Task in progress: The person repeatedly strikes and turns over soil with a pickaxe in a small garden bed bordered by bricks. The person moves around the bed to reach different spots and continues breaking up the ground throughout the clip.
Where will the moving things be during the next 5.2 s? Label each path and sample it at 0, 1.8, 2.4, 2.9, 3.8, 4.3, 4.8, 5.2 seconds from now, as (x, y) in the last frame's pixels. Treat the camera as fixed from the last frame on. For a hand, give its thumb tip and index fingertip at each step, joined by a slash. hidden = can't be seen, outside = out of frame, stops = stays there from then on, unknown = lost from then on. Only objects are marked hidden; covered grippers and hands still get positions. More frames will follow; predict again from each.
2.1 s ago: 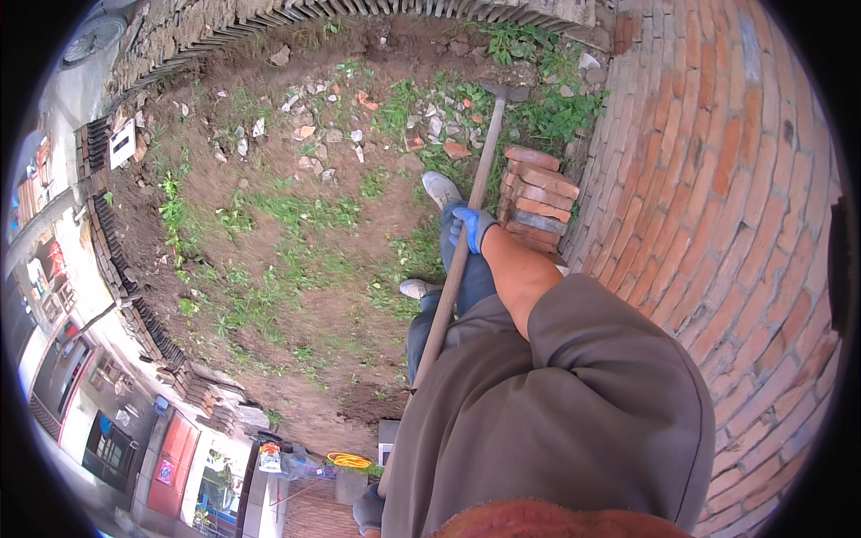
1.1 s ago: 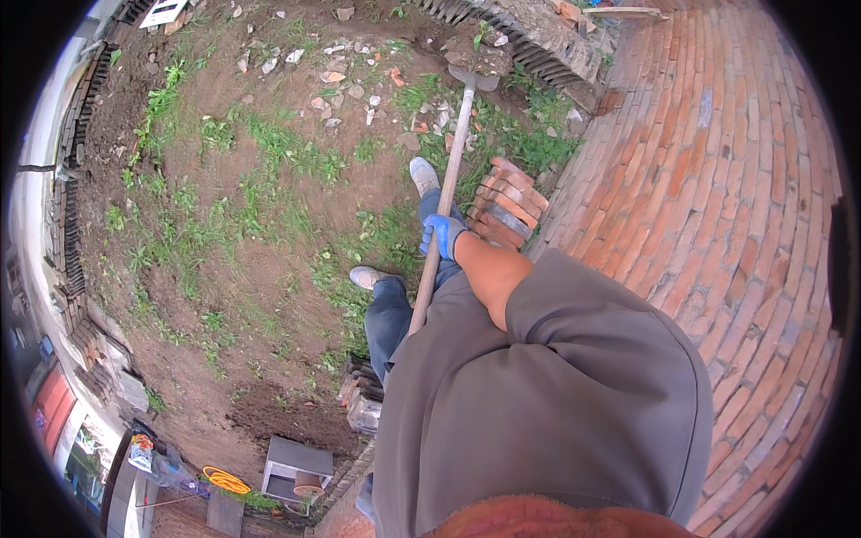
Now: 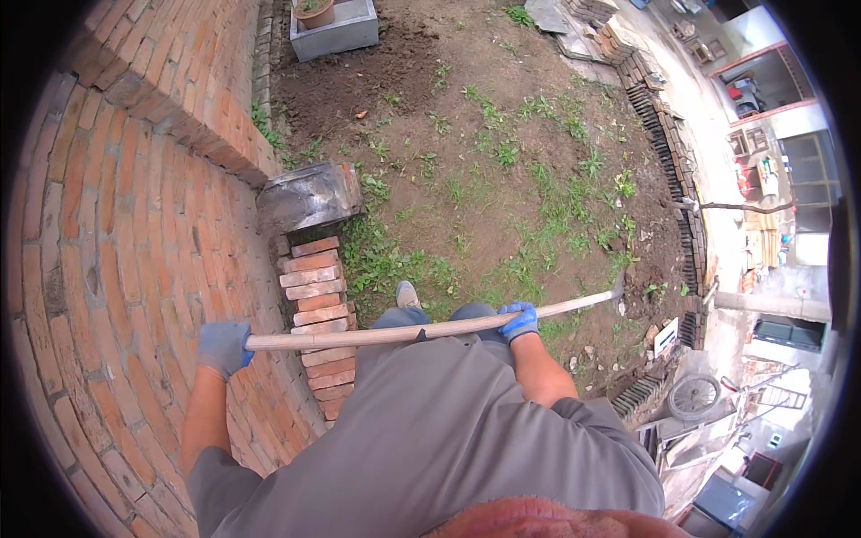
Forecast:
long wooden-handled shovel: (484, 323) (484, 117) (464, 95) (417, 58) (418, 146) (419, 139) (448, 120) (526, 204)
left hand: (250, 344)/(243, 341) (440, 309)/(428, 317) (431, 314)/(419, 322) (429, 123)/(426, 129) (451, 345)/(427, 352) (450, 360)/(420, 359) (356, 358)/(344, 348) (300, 350)/(295, 342)
right hand: (522, 302)/(521, 308) (461, 150)/(461, 158) (446, 116)/(446, 123) (451, 107)/(448, 120) (433, 155)/(446, 165) (401, 173)/(404, 187) (435, 121)/(429, 134) (517, 197)/(510, 207)

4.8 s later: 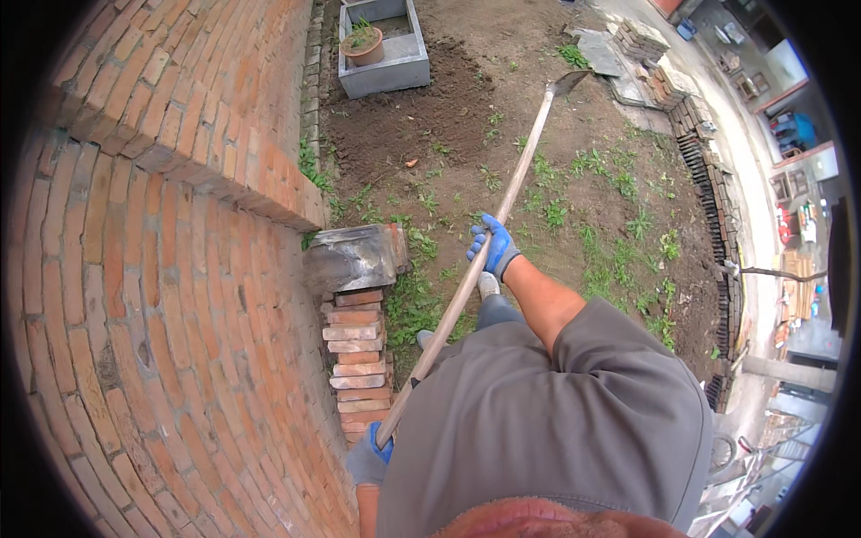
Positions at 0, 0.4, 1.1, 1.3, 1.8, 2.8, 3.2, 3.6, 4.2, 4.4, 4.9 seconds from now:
long wooden-handled shovel: (498, 226) (564, 318) (566, 453) (579, 475) (558, 496) (552, 505) outside outside outside outside outside
left hand: (390, 444)/(380, 432) (341, 428)/(336, 419) (506, 427)/(543, 412) (641, 426)/(665, 416) (651, 458)/(661, 453) (648, 472)/(660, 463) outside outside outside outside outside
right hand: (485, 218)/(478, 232) (558, 297)/(551, 306) (558, 424)/(553, 421) (570, 449)/(564, 444) (539, 478)/(534, 471) (531, 487)/(521, 477) (525, 510)/(521, 502) (523, 528)/(524, 522) (519, 537)/(518, 533) outside/(518, 537) (505, 529)/(505, 525)

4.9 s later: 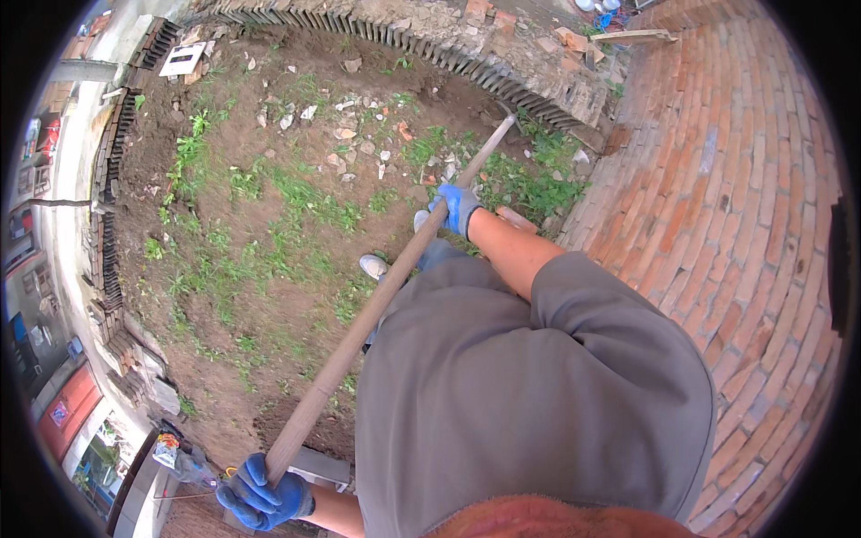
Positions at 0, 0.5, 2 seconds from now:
long wooden-handled shovel: (421, 239) (413, 250) (426, 222)
left hand: (233, 500)/(253, 508) (199, 507)/(225, 519) (212, 442)/(227, 452)
right hand: (440, 184)/(437, 188) (421, 215)/(419, 219) (457, 171)/(459, 174)

